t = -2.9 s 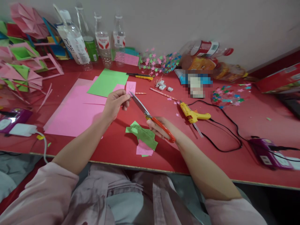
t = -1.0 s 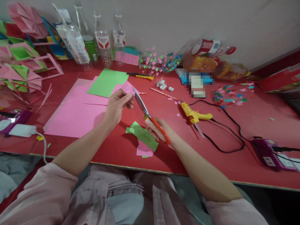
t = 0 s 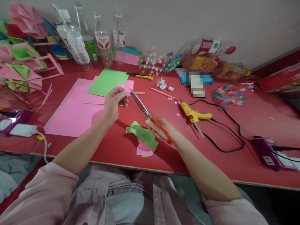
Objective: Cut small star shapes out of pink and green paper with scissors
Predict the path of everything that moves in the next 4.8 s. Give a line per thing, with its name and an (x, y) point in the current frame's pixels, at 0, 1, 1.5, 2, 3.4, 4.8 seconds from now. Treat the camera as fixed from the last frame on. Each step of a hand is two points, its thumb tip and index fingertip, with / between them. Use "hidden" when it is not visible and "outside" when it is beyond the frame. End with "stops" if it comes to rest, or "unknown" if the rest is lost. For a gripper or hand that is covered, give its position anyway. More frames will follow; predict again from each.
small pink paper strip: (128, 86) (134, 89) (134, 90) (134, 90) stops

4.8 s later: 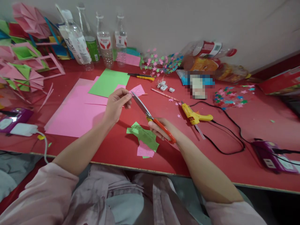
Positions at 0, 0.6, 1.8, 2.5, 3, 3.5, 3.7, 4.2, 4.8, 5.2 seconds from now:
small pink paper strip: (138, 91) (138, 92) (136, 89) (136, 89) (135, 89) (136, 89) (136, 89) (136, 89) (135, 92) (129, 88)

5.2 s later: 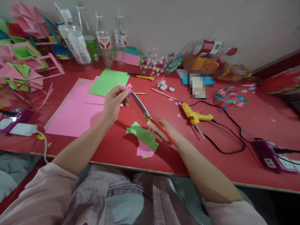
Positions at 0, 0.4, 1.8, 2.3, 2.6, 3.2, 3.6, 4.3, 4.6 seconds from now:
small pink paper strip: (129, 88) (130, 89) (131, 90) (131, 90) (131, 90) (131, 90) (134, 94) (138, 97) (138, 97)

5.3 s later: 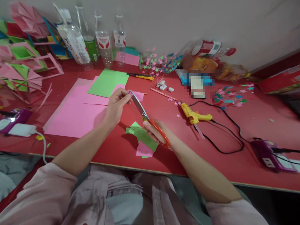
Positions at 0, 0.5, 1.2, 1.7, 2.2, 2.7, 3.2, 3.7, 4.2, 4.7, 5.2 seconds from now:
orange-handled scissors: (147, 118) (147, 118) (148, 118) (147, 118) (148, 118) (156, 111) (170, 104) (180, 100) (171, 104) (163, 107) (158, 109)
small pink paper strip: (138, 96) (138, 95) (138, 95) (138, 96) (139, 96) (140, 100) (152, 109) (161, 103) (152, 110) (147, 109) (147, 107)
left hand: (133, 93)/(129, 97) (132, 94)/(129, 97) (132, 94)/(129, 97) (133, 95)/(130, 98) (132, 96)/(130, 98) (134, 99)/(132, 100) (143, 110)/(140, 111) (144, 111)/(143, 113) (153, 116)/(152, 111) (150, 114)/(147, 112) (149, 111)/(145, 110)
right hand: (140, 120)/(149, 130) (139, 120)/(148, 130) (138, 121)/(149, 129) (140, 119)/(147, 130) (140, 119)/(149, 129) (147, 112)/(154, 122) (156, 108)/(161, 113) (164, 103)/(169, 109) (157, 109)/(160, 115) (151, 113)/(154, 115) (149, 114)/(153, 118)

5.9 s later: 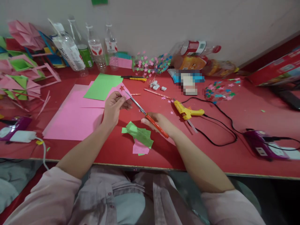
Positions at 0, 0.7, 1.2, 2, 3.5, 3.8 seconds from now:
right hand: (138, 120)/(149, 123) (138, 117)/(147, 124) (137, 118)/(149, 124) (137, 118)/(150, 123) (137, 118)/(144, 127) (134, 118)/(141, 127)

